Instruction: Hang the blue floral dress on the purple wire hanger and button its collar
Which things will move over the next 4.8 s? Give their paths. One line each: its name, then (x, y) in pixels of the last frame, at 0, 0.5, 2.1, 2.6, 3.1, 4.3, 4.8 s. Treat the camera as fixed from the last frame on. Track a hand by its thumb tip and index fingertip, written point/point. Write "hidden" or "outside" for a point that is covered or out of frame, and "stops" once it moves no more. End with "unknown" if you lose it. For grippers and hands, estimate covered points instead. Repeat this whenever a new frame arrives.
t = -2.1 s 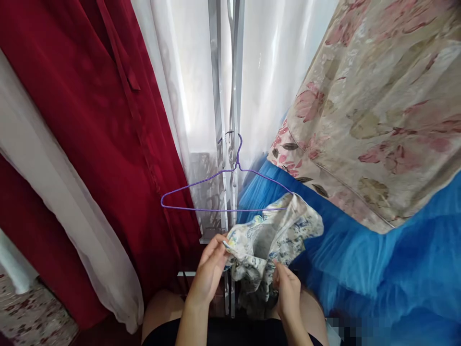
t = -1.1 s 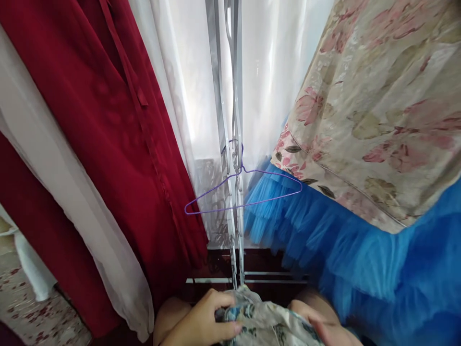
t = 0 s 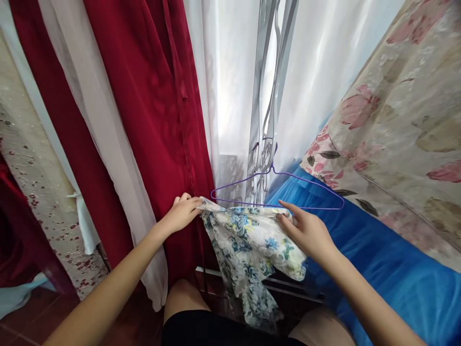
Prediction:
blue floral dress: (249, 255) (241, 238) (274, 248) (268, 250) (264, 247) hidden hidden
left hand: (204, 208)/(209, 208) (222, 172)/(230, 173) (211, 189)/(214, 192) (218, 196)/(220, 196) (208, 204)/(207, 210) unknown
right hand: (280, 217)/(279, 204) (275, 217)/(287, 230) (360, 234)/(359, 228) unknown

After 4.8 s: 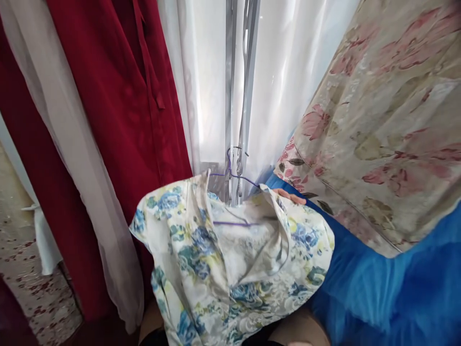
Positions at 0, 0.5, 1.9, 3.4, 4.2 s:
blue floral dress: hidden (213, 261) (220, 250) (241, 262) (268, 331)

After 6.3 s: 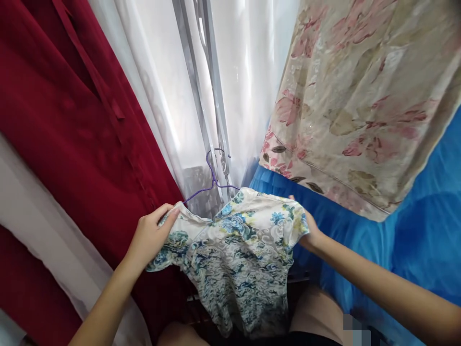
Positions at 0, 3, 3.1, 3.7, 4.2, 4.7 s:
blue floral dress: (236, 258) (231, 271) (238, 272) (232, 260) (242, 247) (239, 253)
purple wire hanger: (215, 190) (231, 196) (233, 195) (235, 189) stops
left hand: (179, 210)/(179, 215) (214, 294)/(214, 273) (226, 296)/(221, 274) (231, 299)/(223, 284) (251, 301)/(247, 290) (254, 307)/(256, 312)
right hand: (282, 199)/(268, 204) (281, 227)/(270, 188) (280, 235)/(274, 200) (255, 280)/(260, 296) (251, 293)/(260, 307) (248, 221)/(251, 233)

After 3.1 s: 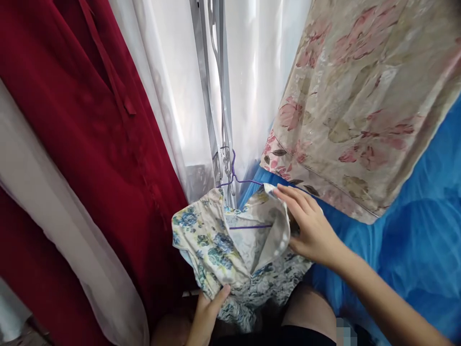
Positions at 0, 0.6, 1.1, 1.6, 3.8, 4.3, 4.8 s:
blue floral dress: (236, 264) (229, 255) (240, 243) (238, 248) (294, 293) (285, 320) (240, 263)
left hand: (223, 287)/(218, 268) (227, 291)/(220, 278) (246, 294)/(243, 283) (248, 300)/(250, 304) (287, 291)/(294, 287) (269, 336)/(255, 334) (194, 268)/(191, 268)
right hand: (277, 232)/(273, 198) (251, 274)/(255, 288) (247, 285)/(254, 299) (249, 217)/(251, 229) (286, 279)/(268, 285) unknown

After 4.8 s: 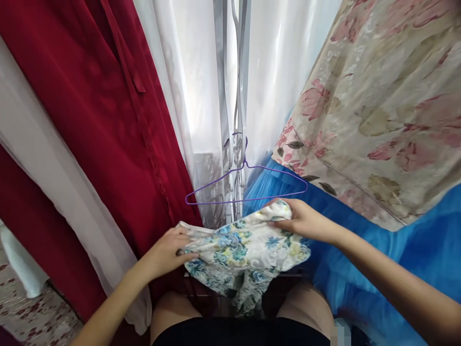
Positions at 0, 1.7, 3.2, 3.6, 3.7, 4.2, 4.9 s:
blue floral dress: (243, 255) (249, 242) hidden hidden hidden (224, 249) (234, 236)
purple wire hanger: (246, 180) (246, 180) hidden hidden hidden (235, 180) (235, 180)
left hand: (197, 254)/(194, 253) (191, 186)/(197, 191) unknown

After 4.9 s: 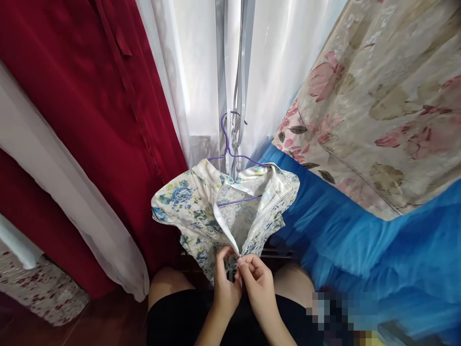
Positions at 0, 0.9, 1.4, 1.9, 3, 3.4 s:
blue floral dress: (227, 221) (225, 227) (227, 212) (237, 235) (268, 270) (307, 267)
left hand: (237, 265)/(229, 250) (216, 233)/(219, 221) (180, 154)/(183, 157) (193, 228)/(193, 230) (237, 264)/(234, 244) (260, 289)/(248, 281)
right hand: (239, 260)/(239, 269) (237, 182)/(234, 190) (231, 192)/(238, 203) (258, 235)/(259, 250) (276, 245)/(271, 249) (326, 230)/(328, 233)

